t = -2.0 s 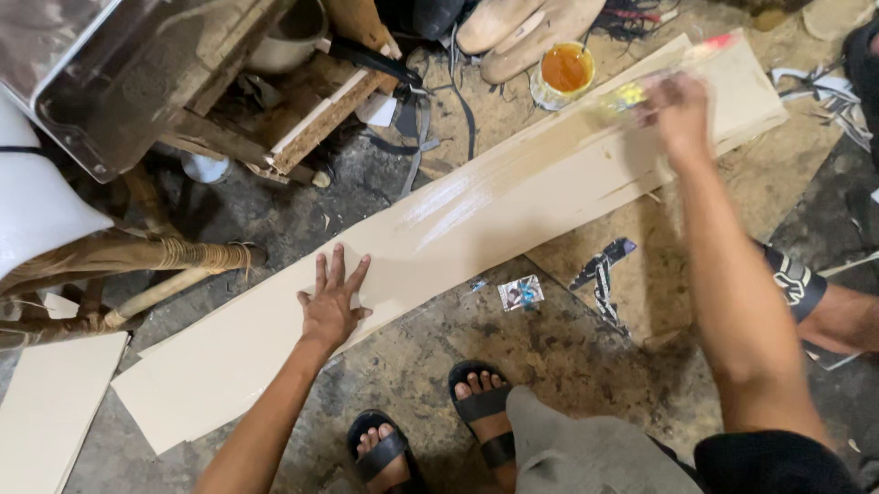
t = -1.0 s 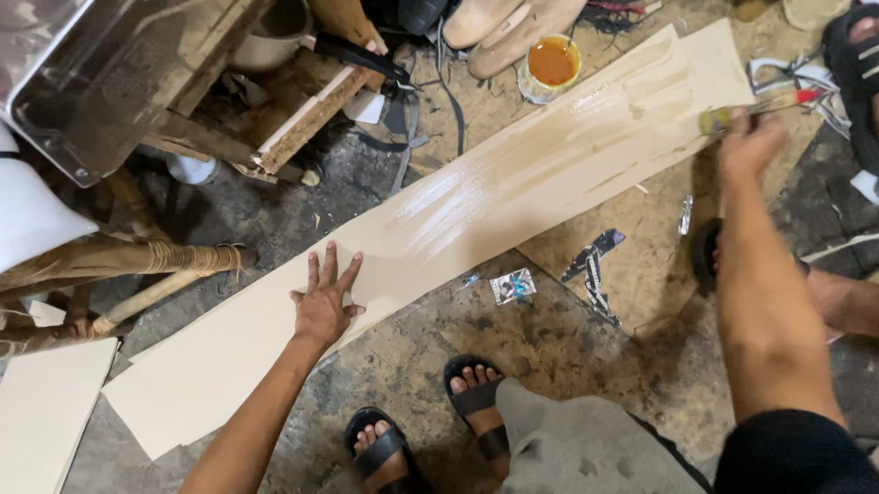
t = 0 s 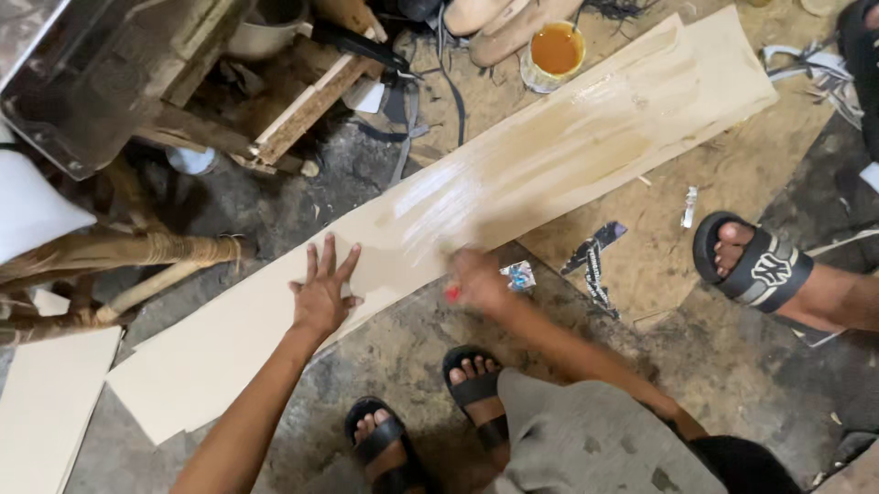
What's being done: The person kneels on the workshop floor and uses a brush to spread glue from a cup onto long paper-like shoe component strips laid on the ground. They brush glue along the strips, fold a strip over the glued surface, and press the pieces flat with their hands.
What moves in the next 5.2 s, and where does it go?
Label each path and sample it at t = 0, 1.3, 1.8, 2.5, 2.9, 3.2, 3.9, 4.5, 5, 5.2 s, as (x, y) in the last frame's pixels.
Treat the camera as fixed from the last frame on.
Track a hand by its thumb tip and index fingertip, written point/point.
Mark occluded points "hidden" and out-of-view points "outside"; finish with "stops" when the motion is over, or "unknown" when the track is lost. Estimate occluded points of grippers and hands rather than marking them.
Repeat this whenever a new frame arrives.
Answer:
glue brush with red-tipped handle: (452, 274) (651, 115) (579, 234) (596, 43) (600, 22) (574, 45) (269, 287) (533, 133) (610, 22) (601, 55)
long beige paper-like strip: (415, 231) (415, 231) (451, 213) (452, 206) stops
left hand: (360, 304)/(359, 246) (362, 305)/(361, 246) (420, 271)/(417, 216) (287, 350)/(289, 309) (252, 412)/(243, 371) (297, 372)/(282, 334) (320, 364)/(302, 331) (305, 377)/(291, 336) (295, 380)/(284, 341) (265, 370)/(252, 341)
right hand: (451, 284)/(455, 271) (652, 118)/(661, 118) (563, 232)/(564, 227) (579, 50)/(588, 43) (583, 44)/(604, 42) (552, 59)/(555, 63) (262, 296)/(268, 296) (499, 113)/(502, 108) (588, 28)/(603, 21) (575, 53)/(581, 70)

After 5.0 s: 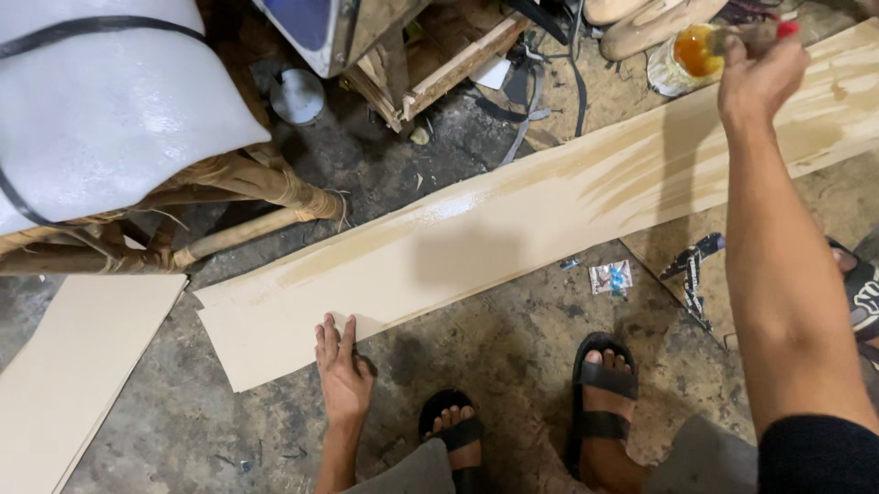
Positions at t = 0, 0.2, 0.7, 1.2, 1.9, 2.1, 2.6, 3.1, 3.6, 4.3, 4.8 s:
glue brush with red-tipped handle: (753, 37) (742, 67) (626, 175) (294, 307) (538, 261) (389, 324) (434, 266) (305, 309) (268, 346) (258, 330) (534, 139)
left hand: (353, 359)/(348, 317) (325, 344)/(316, 312) (329, 360)/(322, 329) (341, 363)/(324, 334) (298, 356)/(285, 318) (285, 356)/(278, 317) (260, 364)/(260, 324) (256, 364)/(255, 323) (249, 350)/(221, 315) (235, 349)/(216, 313) (251, 345)/(242, 319)
right hand: (726, 41)/(745, 36) (713, 62)/(714, 81) (611, 170)/(611, 174) (294, 318)/(290, 310) (524, 266)/(530, 274) (382, 335)/(384, 321) (419, 277)/(420, 275) (310, 324)/(299, 315) (282, 331)/(270, 332) (270, 348)/(268, 346) (516, 128)/(510, 135)

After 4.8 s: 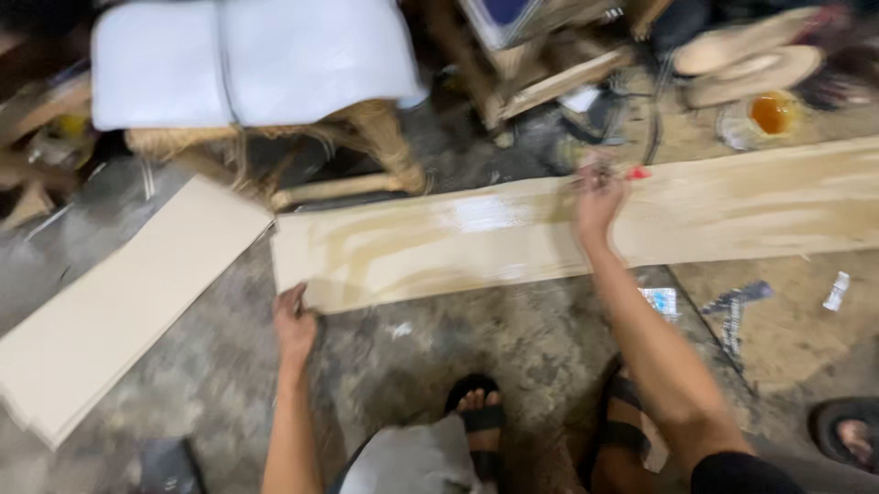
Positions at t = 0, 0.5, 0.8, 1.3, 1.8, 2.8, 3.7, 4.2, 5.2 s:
glue brush with red-tipped handle: (604, 167) (782, 111) (817, 123) (598, 248) (558, 256) (500, 245) outside (748, 122) (801, 114)
long beige paper-like strip: (632, 215) (618, 227) (612, 227) (622, 222) (625, 220) (619, 225) (591, 228) (609, 226) (481, 260)
left hand: (306, 301)/(303, 275) (297, 291)/(297, 287) (297, 294)/(297, 282) (297, 293)/(302, 284) (297, 292)/(305, 278) (294, 293)/(305, 282) (230, 309)/(225, 293) (189, 298)/(164, 259) (715, 307)/(705, 282)
right hand: (590, 155)/(582, 160) (784, 94)/(800, 96) (791, 122)/(793, 126) (587, 241)/(586, 249) (548, 254)/(546, 256) (499, 253)/(500, 241) (850, 120)/outside (744, 137)/(769, 117) (699, 252)/(698, 259)

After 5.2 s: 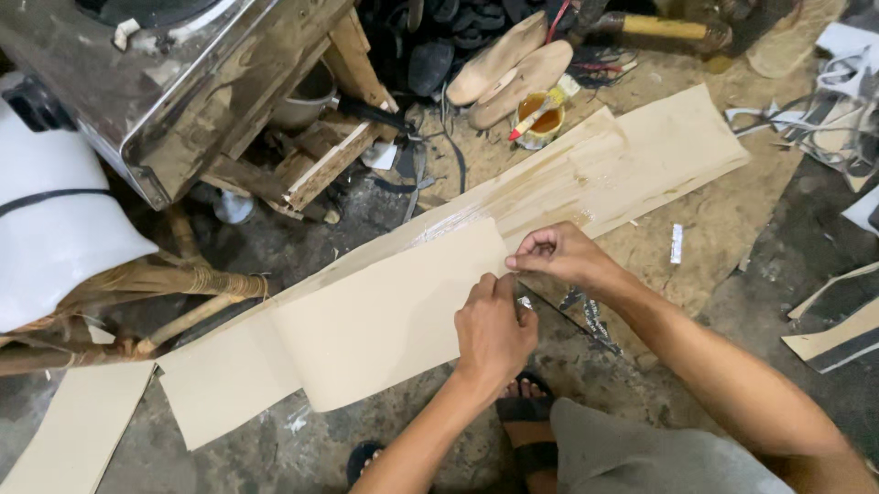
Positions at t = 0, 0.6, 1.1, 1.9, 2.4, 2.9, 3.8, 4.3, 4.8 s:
long beige paper-like strip: (391, 313) (385, 319) (426, 279) (477, 251) (496, 227) (510, 222) (528, 226) (537, 221) (542, 214)
left hand: (525, 312)/(511, 291) (531, 307)/(516, 273) (426, 352)/(435, 305) (416, 326)/(421, 287) (450, 292)/(449, 255) (458, 292)/(456, 257) (441, 290)/(439, 257) (438, 289)/(429, 255) (440, 284)/(424, 249)
right hand: (510, 261)/(518, 265) (514, 265)/(524, 271) (554, 218)/(564, 220) (614, 196)/(626, 198) (627, 150)/(638, 151) (631, 152)/(639, 156) (652, 163)/(666, 165) (662, 165)/(677, 166) (634, 156)/(659, 127)

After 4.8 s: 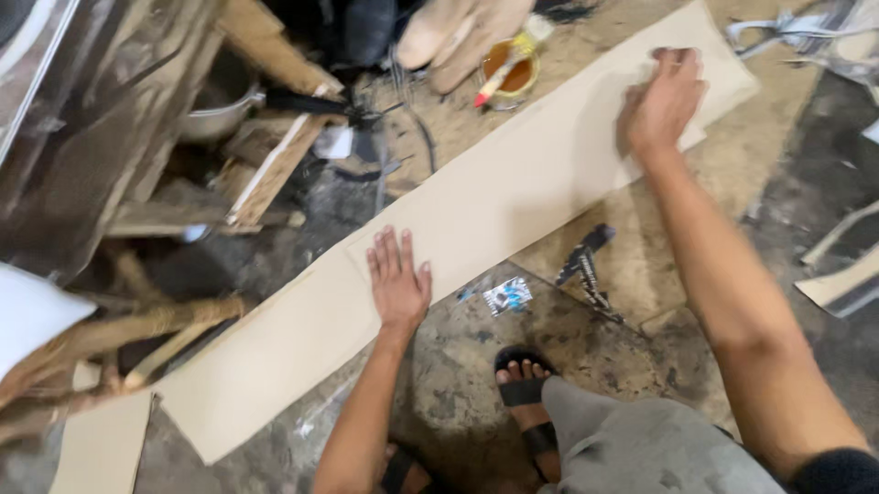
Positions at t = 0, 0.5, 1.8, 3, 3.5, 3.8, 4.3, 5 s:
long beige paper-like strip: (522, 181) (517, 170) (497, 187) (497, 187) (497, 187) (497, 187) (504, 184) (443, 217)
left hand: (425, 265)/(402, 231) (415, 262)/(388, 232) (429, 326)/(404, 298) (437, 331)/(406, 300) (367, 367)/(339, 343) (383, 347)/(357, 323) (392, 285)/(382, 279) (324, 310)/(319, 316)
right hand: (623, 91)/(649, 54) (491, 178)/(514, 126) (357, 319)/(322, 294) (309, 294)/(276, 252) (341, 327)/(310, 284) (327, 290)/(298, 249) (398, 230)/(387, 186) (414, 225)/(411, 179)

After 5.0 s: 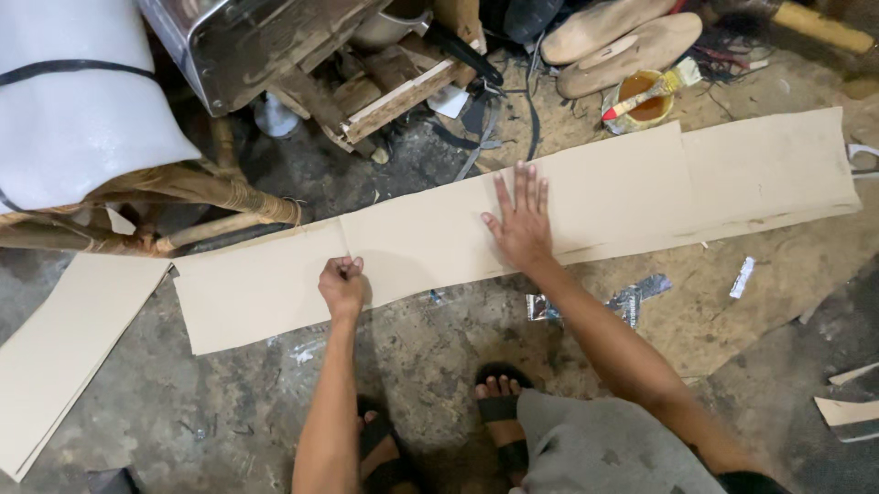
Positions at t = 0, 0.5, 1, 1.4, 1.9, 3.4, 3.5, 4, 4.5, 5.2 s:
long beige paper-like strip: (522, 215) (553, 213) (506, 223) (502, 220) (507, 220) (514, 216) (513, 217) (510, 215) (455, 242) (49, 397)
left hand: (359, 258)/(351, 262) (412, 277)/(398, 271) (356, 271)/(347, 272) (360, 269)/(348, 268) (443, 234)/(431, 201) (364, 250)/(357, 260) (363, 255)/(357, 261) (354, 276)/(334, 283) (319, 292)/(321, 286) (100, 434)/(65, 438)
right hand: (482, 212)/(499, 169) (586, 181)/(623, 146) (515, 209)/(539, 167) (646, 175)/(689, 143) (478, 217)/(497, 169) (615, 178)/(654, 147) (615, 179)/(654, 148) (613, 188)/(665, 153) (604, 230)/(608, 206) (449, 270)/(443, 248)

